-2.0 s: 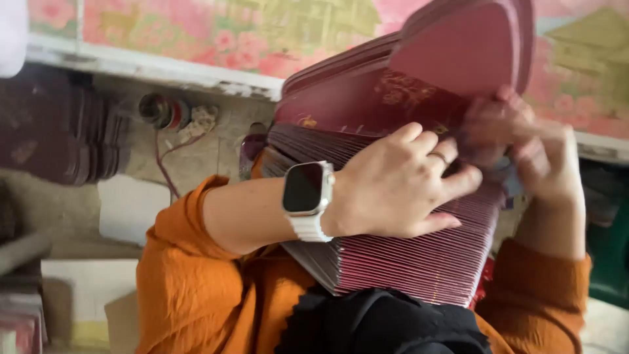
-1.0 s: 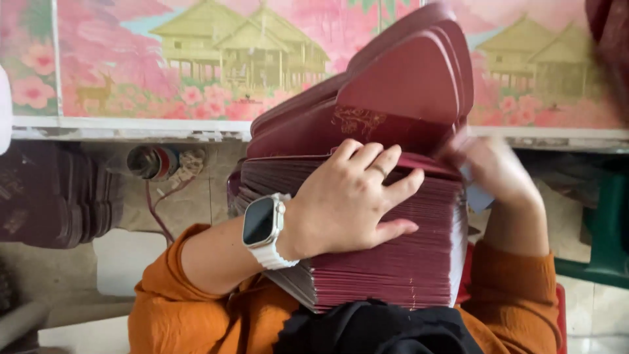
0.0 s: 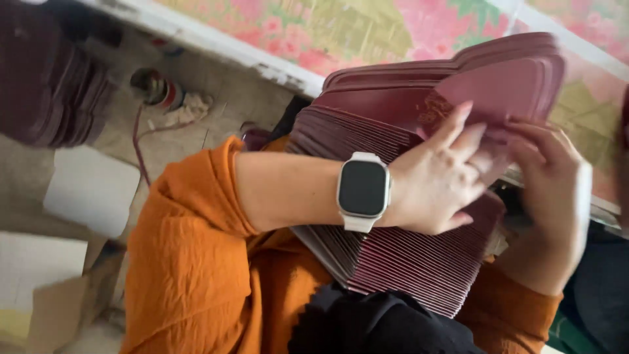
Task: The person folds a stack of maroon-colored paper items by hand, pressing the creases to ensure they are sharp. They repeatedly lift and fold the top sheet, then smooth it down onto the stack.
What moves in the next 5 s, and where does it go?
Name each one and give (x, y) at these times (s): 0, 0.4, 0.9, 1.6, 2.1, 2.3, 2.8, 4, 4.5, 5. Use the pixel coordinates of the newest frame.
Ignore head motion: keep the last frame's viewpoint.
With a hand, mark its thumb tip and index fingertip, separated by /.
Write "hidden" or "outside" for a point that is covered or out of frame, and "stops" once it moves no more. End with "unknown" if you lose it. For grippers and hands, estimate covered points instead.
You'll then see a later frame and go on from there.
stack of maroon paper envelopes: (413, 172) (409, 172) (423, 172) (422, 178) (414, 179) (416, 178) (414, 166) (394, 174) (397, 173) (399, 169)
left hand: (471, 225)/(510, 154) (464, 229)/(473, 185) (467, 202)/(475, 156) (477, 228)/(460, 198) (478, 229)/(469, 189) (475, 226)/(511, 186) (472, 218)/(466, 178) (470, 221)/(463, 169) (467, 229)/(462, 180) (469, 219)/(461, 171)
right hand: (515, 144)/(506, 127) (477, 185)/(466, 172) (432, 263)/(454, 180) (521, 147)/(558, 105) (552, 163)/(535, 147) (490, 141)/(533, 93) (526, 163)/(473, 153) (465, 151)/(464, 154) (468, 167)/(471, 158) (529, 161)/(477, 164)

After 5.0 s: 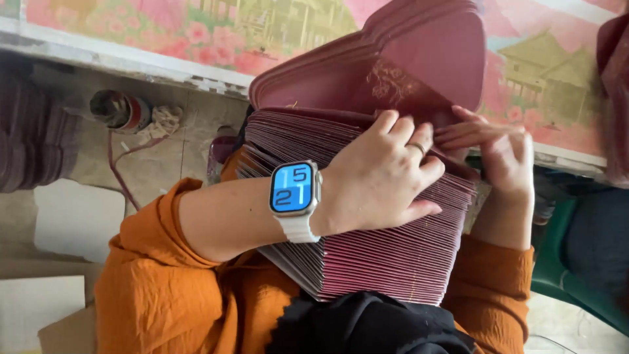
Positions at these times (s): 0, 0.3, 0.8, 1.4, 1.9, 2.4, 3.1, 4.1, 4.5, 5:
stack of maroon paper envelopes: (364, 167) (362, 164) (365, 171) (370, 169) (360, 173) (356, 165) (351, 175) (356, 172) (356, 166) (357, 166)
left hand: (440, 212)/(425, 162) (432, 215)/(464, 169) (448, 185)/(460, 108) (435, 228)/(472, 202) (428, 182)/(428, 170) (430, 185)/(462, 150) (435, 181)/(422, 151) (438, 169)/(433, 152) (438, 169)/(434, 150) (431, 179)/(419, 159)
right hand: (494, 142)/(446, 148) (456, 132)/(445, 147) (479, 138)/(467, 163) (489, 99)/(489, 95) (422, 131)/(462, 64) (488, 100)/(452, 94) (415, 141)/(421, 132) (435, 127)/(439, 110) (418, 123)/(431, 79) (417, 123)/(428, 81)

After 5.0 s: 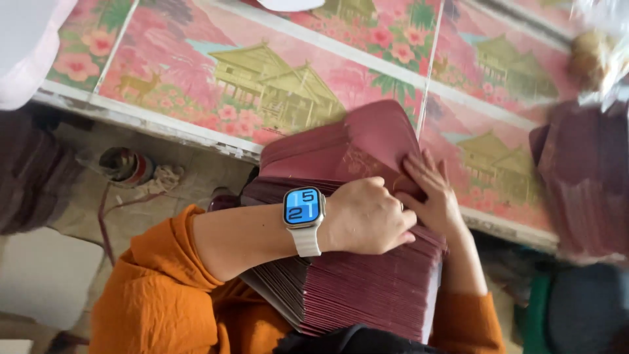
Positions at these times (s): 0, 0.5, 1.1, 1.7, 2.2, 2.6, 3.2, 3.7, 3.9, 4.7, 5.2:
stack of maroon paper envelopes: (349, 226) (350, 225) (351, 228) (362, 225) (360, 221) (355, 231) (354, 231) (359, 226) (358, 232) (366, 236) (357, 233)
left hand: (411, 238)/(401, 222) (415, 245)/(413, 225) (404, 299)/(401, 265) (418, 270)/(428, 212) (424, 267)/(432, 217) (423, 268)/(410, 222) (427, 270)/(405, 222) (428, 270)/(435, 225) (426, 261)/(417, 209) (425, 271)/(411, 221) (433, 260)/(420, 213)
right hand: (398, 194)/(405, 162) (435, 205)/(413, 208) (423, 183)/(427, 184) (421, 187)/(433, 149) (455, 187)/(431, 172) (409, 209)/(411, 195) (402, 204)/(412, 170) (462, 192)/(438, 185) (400, 197)/(412, 160) (417, 205)/(414, 196) (417, 211)/(420, 188)

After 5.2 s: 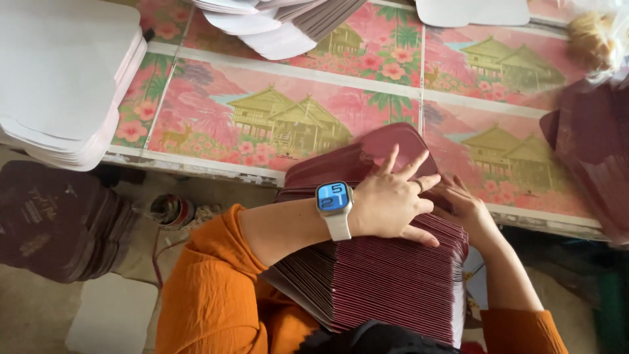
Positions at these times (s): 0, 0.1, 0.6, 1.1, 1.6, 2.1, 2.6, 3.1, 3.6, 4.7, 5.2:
stack of maroon paper envelopes: (369, 236) (367, 233) (365, 235) (374, 232) (387, 226) (400, 224) (394, 232) (391, 238) (395, 227) (394, 211) (379, 238)
left hand: (437, 249)/(424, 209) (435, 247)/(425, 210) (419, 251)/(406, 218) (428, 246)/(409, 208) (428, 244)/(437, 196) (431, 236)/(426, 190) (428, 244)/(421, 203) (429, 250)/(423, 206) (454, 260)/(460, 214) (442, 238)/(428, 205) (406, 216)/(404, 210)
right hand: (425, 209)/(425, 188) (447, 211)/(435, 207) (414, 202)/(416, 182) (409, 202)/(411, 157) (442, 170)/(438, 148) (432, 199)/(422, 191) (417, 200)/(415, 175) (410, 198)/(414, 167) (461, 163)/(452, 151) (447, 193)/(448, 177) (439, 192)/(433, 152)

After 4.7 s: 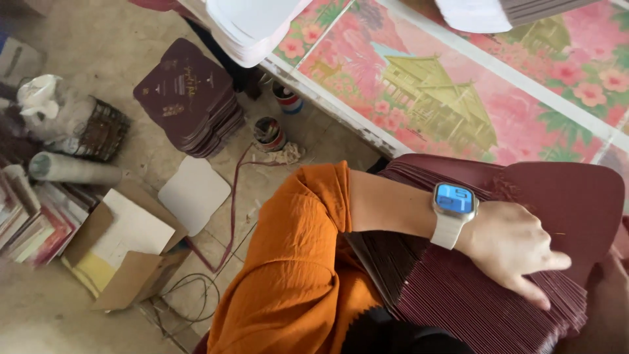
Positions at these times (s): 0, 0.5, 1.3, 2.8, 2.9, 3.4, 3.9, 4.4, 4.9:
stack of maroon paper envelopes: (496, 246) (468, 262) (487, 259) (462, 258) (460, 254) (470, 256) (460, 259) (463, 264) (459, 260)
left hand: (552, 304)/(549, 261) (517, 258)/(516, 251) (530, 257)/(588, 220) (529, 262)/(537, 255) (530, 263)/(562, 259) (544, 253)/(551, 248) (537, 266)/(588, 262) (544, 243)/(617, 234) (522, 274)/(515, 254)
right hand: (575, 261)/(586, 246) (566, 255)/(591, 210) (573, 240)/(567, 245) (540, 265)/(541, 251) (574, 253)/(561, 237) (597, 246)/(610, 217) (601, 252)/(594, 226) (585, 242)/(582, 244) (598, 238)/(613, 224)

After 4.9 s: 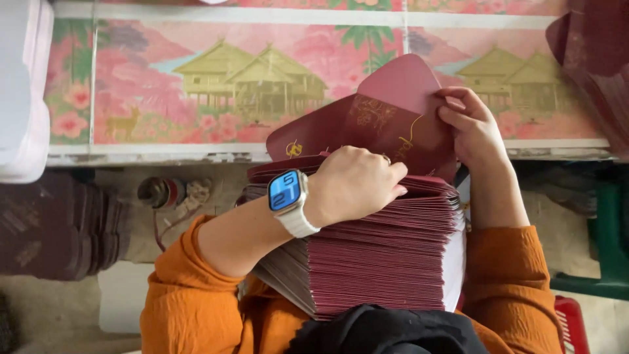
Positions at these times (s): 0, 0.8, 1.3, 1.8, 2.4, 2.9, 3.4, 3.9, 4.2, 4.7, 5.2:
stack of maroon paper envelopes: (364, 206) (365, 206) (365, 223) (363, 217) (374, 201) (370, 196) (376, 205) (373, 175) (365, 185) (346, 179) (396, 163)
left hand: (405, 191)/(393, 176) (407, 194)/(426, 173) (403, 184)/(413, 152) (402, 155)/(379, 161) (343, 165)/(329, 104) (399, 248)/(418, 214) (388, 328)/(429, 257) (403, 221)/(396, 119) (397, 201)/(390, 122) (388, 175)/(372, 117) (346, 191)/(329, 104)
right hand: (442, 114)/(444, 95) (442, 117)/(442, 105) (417, 138)/(412, 135) (407, 167)/(393, 156) (502, 150)/(510, 117) (406, 100)/(399, 80) (405, 104)/(409, 110) (403, 118)/(411, 129) (402, 137)/(401, 133) (387, 120)/(389, 120) (494, 168)/(479, 158)

